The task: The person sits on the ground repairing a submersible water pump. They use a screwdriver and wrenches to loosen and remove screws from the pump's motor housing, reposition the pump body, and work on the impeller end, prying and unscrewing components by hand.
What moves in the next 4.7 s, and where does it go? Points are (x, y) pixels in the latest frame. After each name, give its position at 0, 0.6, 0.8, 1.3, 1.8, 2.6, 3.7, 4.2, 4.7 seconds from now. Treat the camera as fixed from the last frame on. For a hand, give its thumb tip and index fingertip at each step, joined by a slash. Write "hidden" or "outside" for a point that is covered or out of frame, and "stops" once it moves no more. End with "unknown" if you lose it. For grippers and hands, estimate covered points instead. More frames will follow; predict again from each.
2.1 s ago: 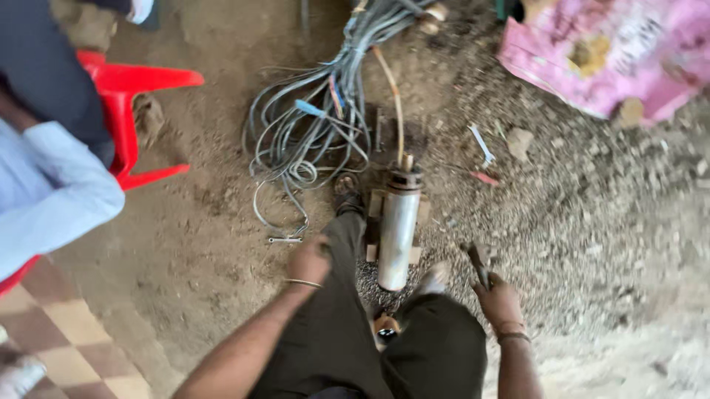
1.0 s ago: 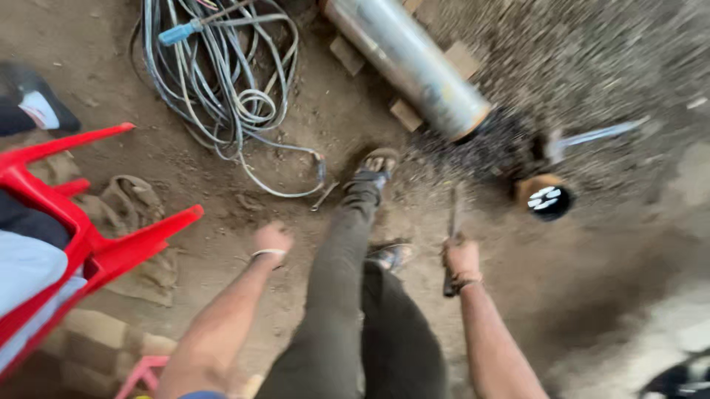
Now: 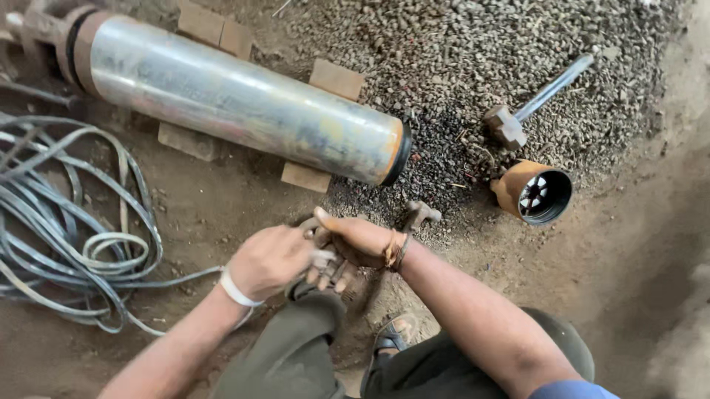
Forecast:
silver combination wrench: (323, 258) (415, 201) (405, 201) (407, 195) (411, 192) (416, 207) (408, 197) (394, 193) (393, 201)
thin steel wrench: hidden (433, 126) (423, 125) (415, 120) (413, 118) (413, 120) hidden hidden (415, 125)
left hand: (300, 260)/(296, 254) (387, 201)/(434, 162) (382, 201)/(419, 175) (384, 194)/(408, 169) (384, 194)/(406, 166) (383, 191)/(406, 166) (378, 187)/(405, 166) (375, 196)/(419, 135) (379, 193)/(417, 137)
right hand: (324, 217)/(313, 255) (418, 208)/(408, 212) (409, 209)/(403, 220) (409, 202)/(404, 214) (413, 199)/(413, 212) (418, 173)/(437, 196) (397, 194)/(480, 159) (369, 196)/(429, 175) (386, 204)/(386, 213)

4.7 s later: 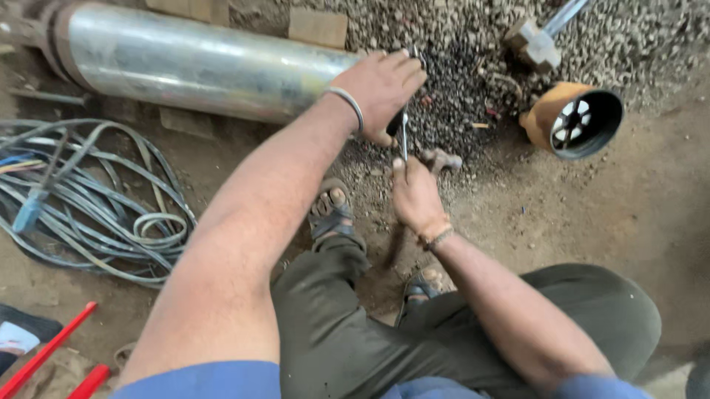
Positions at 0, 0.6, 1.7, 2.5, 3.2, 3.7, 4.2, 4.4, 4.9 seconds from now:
silver combination wrench: (404, 150) (404, 131) (437, 136) (409, 138) (403, 126) (403, 125) (401, 125) (404, 124) (410, 133)
left hand: (385, 143)/(420, 72) (389, 146)/(419, 72) (407, 82)/(391, 71) (396, 84)/(390, 81) (399, 85)/(391, 81) (398, 83)/(391, 80) (395, 84)/(391, 78) (397, 83)/(393, 77) (397, 81)/(394, 73)
right hand: (392, 155)/(394, 164) (393, 143)/(406, 123) (410, 141)/(412, 132) (411, 145)/(418, 147) (388, 138)/(397, 139) (395, 149)/(410, 128) (388, 139)/(402, 124) (388, 142)/(401, 124) (387, 151)/(391, 137)

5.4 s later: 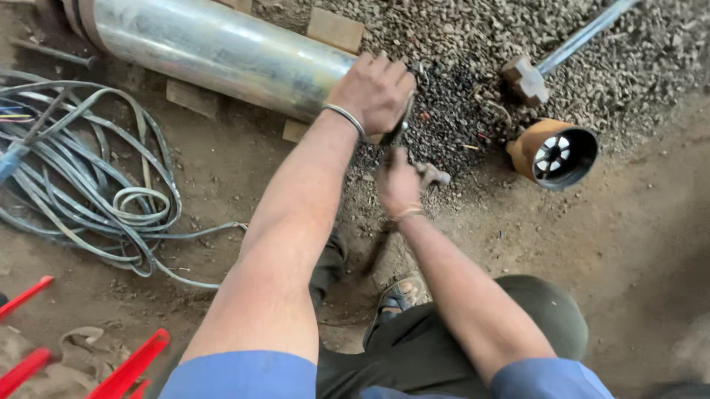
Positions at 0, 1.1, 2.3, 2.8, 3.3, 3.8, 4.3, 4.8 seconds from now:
silver combination wrench: (401, 141) (403, 153) (404, 160) (405, 154) (407, 171) (464, 106) (458, 107) (443, 172)
left hand: (404, 96)/(401, 89) (324, 63)/(312, 47) (328, 76)/(322, 47) stops
right hand: (383, 156)/(391, 146) (392, 162)/(397, 155) (390, 158)/(394, 165) (395, 162)/(400, 156) (413, 172)/(416, 170) (465, 85)/(451, 106) (435, 101)/(427, 123) (458, 161)/(437, 180)

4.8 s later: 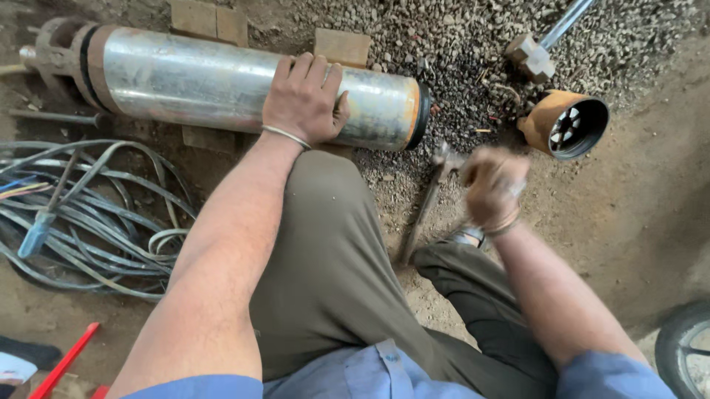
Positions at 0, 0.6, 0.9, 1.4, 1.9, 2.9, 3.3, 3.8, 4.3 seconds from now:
silver combination wrench: (477, 170) (454, 80) (425, 212) (473, 117) (462, 136) (431, 144) (454, 163) (468, 134) (426, 145)
right hand: (492, 160)/(469, 177) (452, 34)/(443, 87) (418, 201)/(416, 191) (477, 78)/(464, 116) (444, 111)/(445, 127) (421, 156)/(429, 147) (442, 149)/(436, 162) (442, 138)/(439, 154) (412, 151)/(425, 140)

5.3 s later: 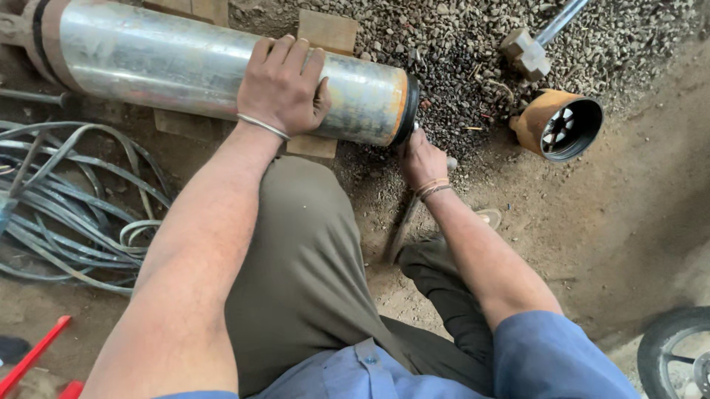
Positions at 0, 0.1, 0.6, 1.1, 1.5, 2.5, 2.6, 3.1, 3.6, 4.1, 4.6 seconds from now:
silver combination wrench: (416, 135) (415, 135) (418, 134) (436, 166) (447, 140) (429, 146) (430, 146) (429, 148) (415, 139) (435, 152) (453, 153)
right hand: (393, 131)/(406, 123) (389, 135)/(395, 129) (409, 124)/(414, 124) (429, 165)/(421, 172) (426, 136)/(425, 153) (415, 139)/(414, 144) (422, 142)/(416, 155) (423, 151)/(429, 169) (397, 139)/(403, 134) (424, 150)/(419, 167) (430, 140)/(428, 164)

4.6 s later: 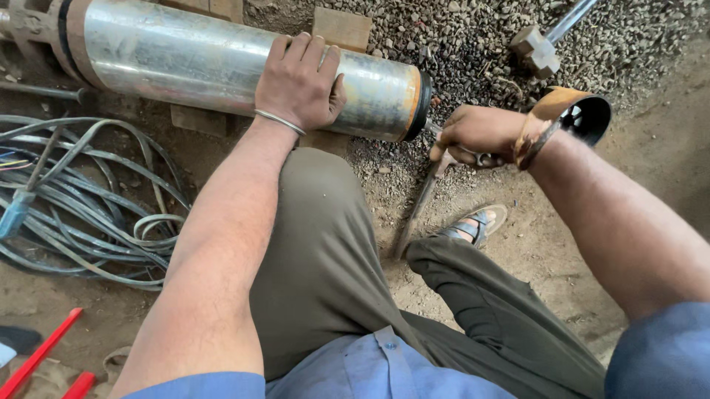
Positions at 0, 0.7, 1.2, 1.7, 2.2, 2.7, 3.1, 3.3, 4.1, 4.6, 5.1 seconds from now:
silver combination wrench: (464, 150) (419, 142) (417, 151) (415, 140) (417, 138) (437, 153) (450, 148) (467, 136) (481, 129) (441, 114) (463, 135)
right hand: (441, 137)/(439, 161) (411, 134)/(414, 134) (404, 158)/(405, 148) (414, 148)/(415, 135) (411, 142)/(420, 135) (431, 155)/(437, 162) (437, 144)/(437, 159) (442, 132)/(447, 149) (435, 135)/(438, 139) (427, 93)/(439, 108) (447, 128)/(442, 136)

